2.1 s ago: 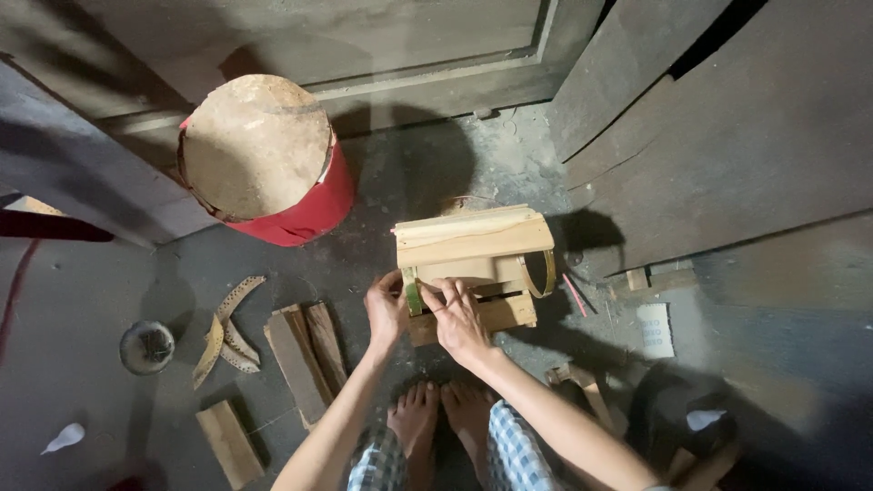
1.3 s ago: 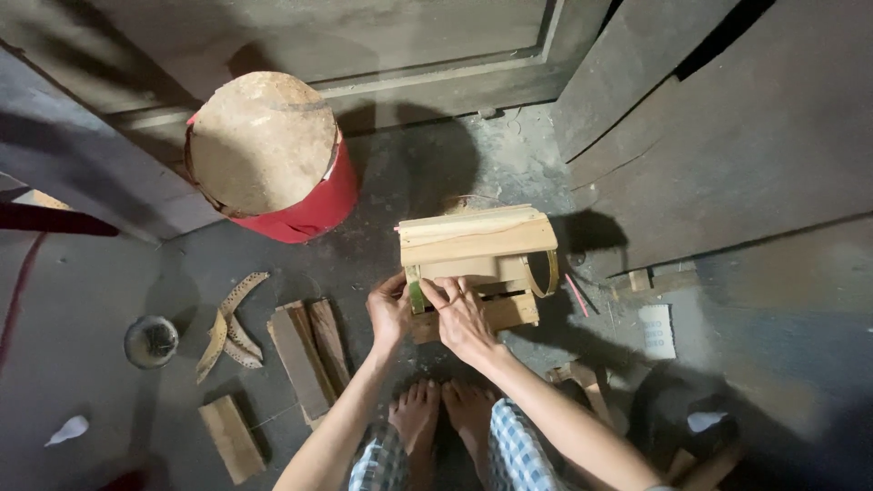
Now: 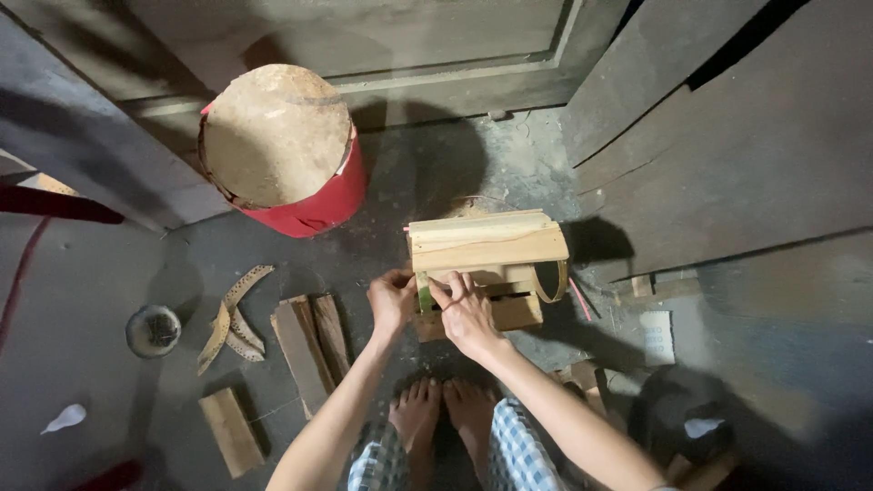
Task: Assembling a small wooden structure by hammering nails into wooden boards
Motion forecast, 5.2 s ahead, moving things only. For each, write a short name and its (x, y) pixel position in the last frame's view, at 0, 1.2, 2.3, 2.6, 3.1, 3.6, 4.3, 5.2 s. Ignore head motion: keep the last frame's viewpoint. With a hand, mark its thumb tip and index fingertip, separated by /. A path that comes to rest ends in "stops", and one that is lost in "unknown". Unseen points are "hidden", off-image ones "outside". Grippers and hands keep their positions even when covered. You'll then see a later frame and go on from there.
right hand: (449, 310)/(430, 285) (516, 245)/(518, 236) (583, 200)/(573, 188) (545, 226)/(551, 192) (573, 210)/(557, 198) (537, 301)/(531, 318) (446, 308)/(425, 276) (435, 266)/(436, 254)

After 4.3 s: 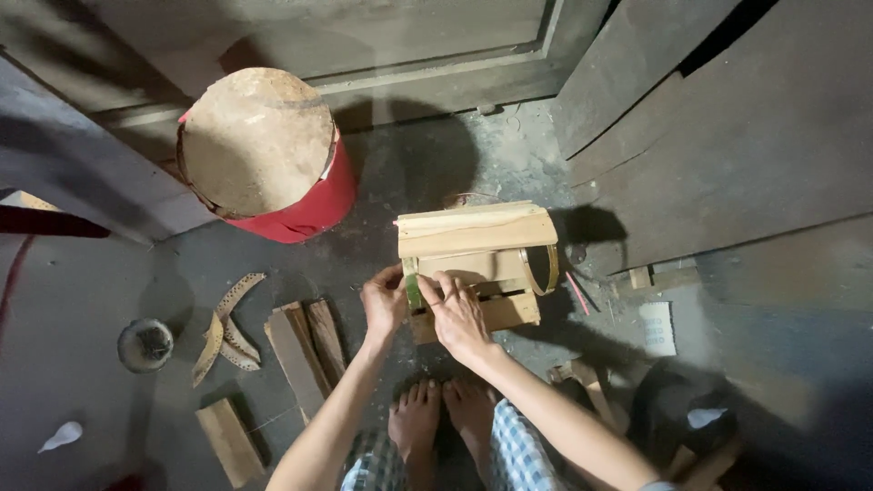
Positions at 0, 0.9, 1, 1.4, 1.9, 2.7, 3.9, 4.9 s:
right hand: (441, 309)/(417, 277) (426, 266)/(428, 255) (438, 295)/(418, 265) (446, 307)/(421, 271) (444, 301)/(420, 272) (441, 302)/(420, 274) (443, 310)/(420, 278) (441, 316)/(416, 286)

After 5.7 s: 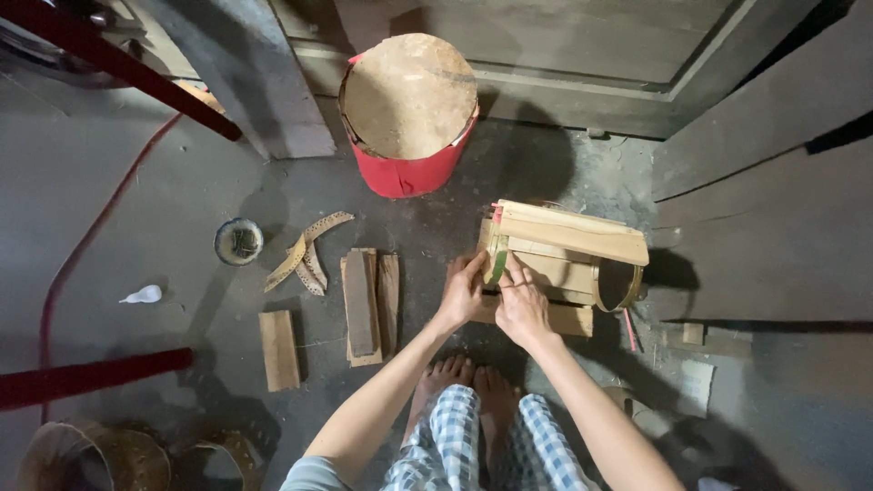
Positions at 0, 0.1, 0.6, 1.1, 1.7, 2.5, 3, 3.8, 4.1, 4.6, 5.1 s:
small bowl of nails: (239, 241) (239, 241) (239, 241) (239, 241) (239, 241) (239, 241) (239, 241) (236, 245) (244, 251) (267, 258) (262, 259)
left hand: (480, 279)/(486, 252) (478, 282)/(486, 252) (482, 278)/(489, 254) (420, 262)/(427, 246) (251, 248)/(225, 242) (228, 252)/(220, 244) (236, 250)/(231, 247) (229, 263)/(228, 267) (235, 267)/(230, 264) (258, 276)/(257, 271) (279, 269)/(268, 257)

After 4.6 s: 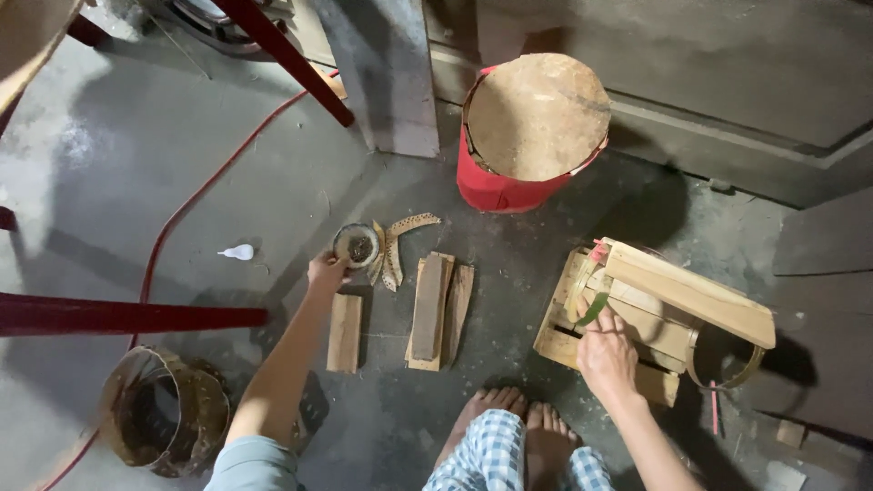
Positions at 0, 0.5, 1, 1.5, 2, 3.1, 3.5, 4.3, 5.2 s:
left hand: (345, 260)/(344, 255) (366, 258)/(358, 245) (346, 242)/(343, 239) (365, 253)/(361, 247) (358, 249)/(356, 245) (343, 245)/(339, 233) (348, 257)/(349, 255) (361, 257)/(351, 255) (335, 242)/(339, 244)

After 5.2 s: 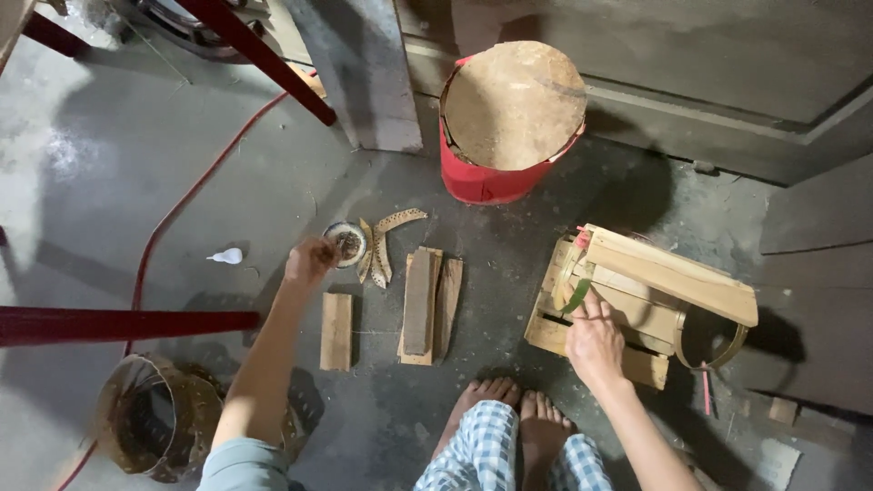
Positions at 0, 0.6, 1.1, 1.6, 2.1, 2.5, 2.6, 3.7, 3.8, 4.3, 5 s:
small metal nail: hidden hidden hidden hidden hidden hidden hidden hidden hidden (402, 260) (521, 293)
left hand: (323, 240)/(327, 242) (339, 260)/(351, 238) (337, 251)/(347, 231) (335, 249)/(345, 224) (333, 245)/(334, 231) (352, 247)/(351, 241) (358, 247)/(351, 240) (338, 238)/(339, 235) (334, 240)/(339, 233) (397, 264)/(411, 241) (509, 299)/(532, 274)
right hand: (577, 329)/(565, 288) (578, 330)/(567, 292) (581, 330)/(568, 291) (579, 331)/(566, 288) (578, 329)/(566, 289) (578, 329)/(567, 290) (579, 329)/(567, 287) (580, 330)/(567, 289) (582, 329)/(568, 290) (581, 332)/(570, 292) (579, 341)/(577, 301)

